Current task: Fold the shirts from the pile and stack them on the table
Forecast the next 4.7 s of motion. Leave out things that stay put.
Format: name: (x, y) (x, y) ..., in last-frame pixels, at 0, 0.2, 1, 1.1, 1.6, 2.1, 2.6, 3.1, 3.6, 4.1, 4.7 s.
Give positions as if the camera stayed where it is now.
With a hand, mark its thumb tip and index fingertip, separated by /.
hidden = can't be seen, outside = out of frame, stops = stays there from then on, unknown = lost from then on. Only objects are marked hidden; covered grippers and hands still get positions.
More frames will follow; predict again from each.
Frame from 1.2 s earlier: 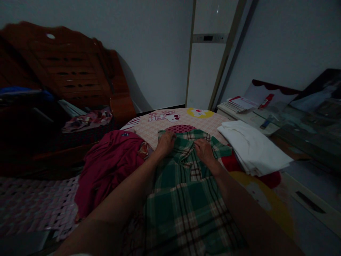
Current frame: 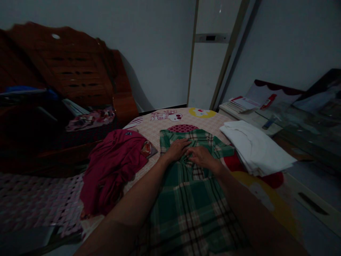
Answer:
left hand: (188, 148)/(192, 142) (187, 148)/(192, 142) (187, 147)/(192, 142) (187, 147)/(192, 142) (188, 148)/(191, 142) (188, 148)/(192, 142) (187, 147)/(191, 142) (188, 149)/(191, 142) (191, 146)/(194, 141) (199, 154)/(202, 149) (204, 160)/(205, 158)
right hand: (190, 158)/(187, 156) (191, 157)/(187, 155) (191, 157)/(187, 157) (194, 155)/(190, 156) (186, 155)/(189, 161) (191, 159)/(190, 161) (192, 158)/(188, 159) (193, 158)/(189, 160) (220, 140)/(216, 138) (228, 147)/(225, 146) (230, 145)/(225, 141)

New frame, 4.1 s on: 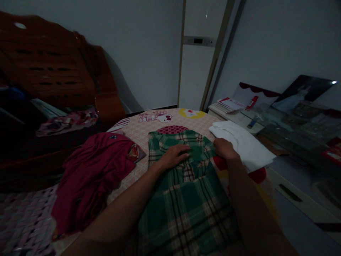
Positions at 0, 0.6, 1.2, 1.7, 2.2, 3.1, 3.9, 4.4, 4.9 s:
left hand: (189, 156)/(192, 151) (194, 161)/(195, 159) (187, 167)/(188, 166) (179, 142)/(181, 141) (180, 143)/(180, 143) (198, 136)/(197, 134) (195, 138)/(194, 132) (192, 132)/(196, 129) (190, 130)/(194, 125)
right hand: (217, 147)/(214, 146) (219, 144)/(214, 141) (200, 134)/(198, 129) (207, 139)/(205, 137) (206, 140)/(205, 139) (207, 140)/(204, 139) (206, 140)/(204, 139) (206, 139)/(203, 137) (200, 141)/(197, 139)

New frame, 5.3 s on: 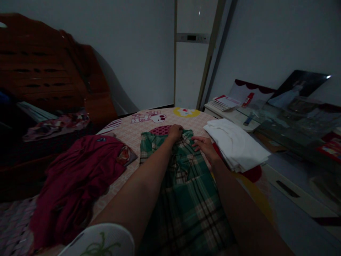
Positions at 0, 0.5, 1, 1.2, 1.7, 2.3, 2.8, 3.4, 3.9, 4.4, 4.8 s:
left hand: (180, 131)/(182, 129) (180, 128)/(180, 123) (172, 138)/(172, 139) (172, 141)/(172, 141) (170, 141)/(170, 139) (164, 148)/(166, 148) (173, 143)/(172, 144) (176, 146)/(178, 144) (163, 136)/(165, 138) (178, 149)/(180, 147) (176, 150)/(180, 146)
right hand: (194, 141)/(191, 139) (194, 141)/(191, 139) (194, 142)/(190, 139) (194, 142)/(191, 140) (193, 143)/(190, 140) (193, 142)/(190, 140) (193, 142)/(190, 139) (193, 143)/(189, 140) (195, 140)/(193, 139) (203, 132)/(200, 131) (193, 131)/(187, 130)

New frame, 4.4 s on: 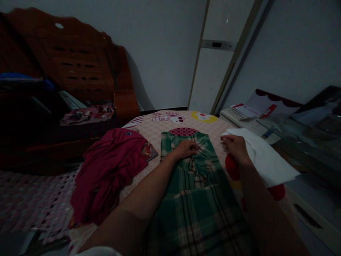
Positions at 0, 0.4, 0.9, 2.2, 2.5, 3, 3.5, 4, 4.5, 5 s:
green plaid shirt: (192, 187) (192, 185) (192, 186) (193, 192) (194, 191) (194, 192) (195, 194) (195, 195) (194, 181) (190, 167)
left hand: (196, 153)/(198, 150) (194, 153)/(198, 150) (194, 151)/(198, 148) (191, 159)/(189, 160) (183, 201)/(182, 189) (181, 200)/(182, 190) (180, 207)/(191, 199) (187, 203)/(186, 201) (187, 161)/(184, 161) (182, 137)/(180, 135)
right hand: (223, 139)/(220, 137) (211, 136)/(205, 134) (210, 136)/(206, 135) (212, 187)/(208, 180) (208, 188)/(205, 180) (209, 192)/(208, 190) (218, 204)/(212, 204) (210, 197)/(205, 195) (208, 161)/(206, 160) (198, 138)/(199, 135)

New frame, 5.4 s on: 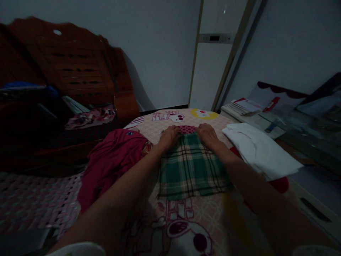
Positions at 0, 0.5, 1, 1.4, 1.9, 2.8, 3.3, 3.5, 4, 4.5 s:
left hand: (180, 138)/(181, 134) (178, 154)/(178, 145) (180, 157)/(180, 148) unknown
right hand: (197, 135)/(197, 134) (215, 146)/(212, 145) (211, 138)/(212, 138) (213, 137)/(209, 135) (202, 154)/(200, 146) (202, 156)/(201, 148) (209, 152)/(204, 148) (221, 153)/(217, 151) (230, 183)/(235, 189) (229, 185)/(232, 189)

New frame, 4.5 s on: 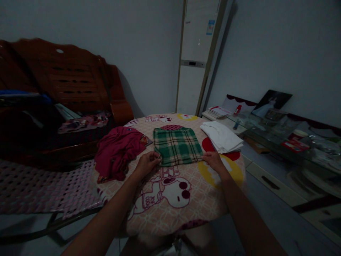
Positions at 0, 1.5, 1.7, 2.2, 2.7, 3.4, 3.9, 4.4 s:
left hand: (162, 160)/(159, 159) (161, 169)/(170, 164) (162, 167)/(167, 165) (158, 166)/(165, 163) (154, 167)/(163, 163) (157, 161)/(160, 162) (157, 153)/(158, 152) (156, 136)/(155, 136)
right hand: (202, 156)/(204, 160) (196, 161)/(194, 158) (198, 162)/(193, 160) (205, 162)/(196, 157) (205, 156)/(206, 159) (205, 159)/(202, 158) (205, 152)/(203, 153) unknown

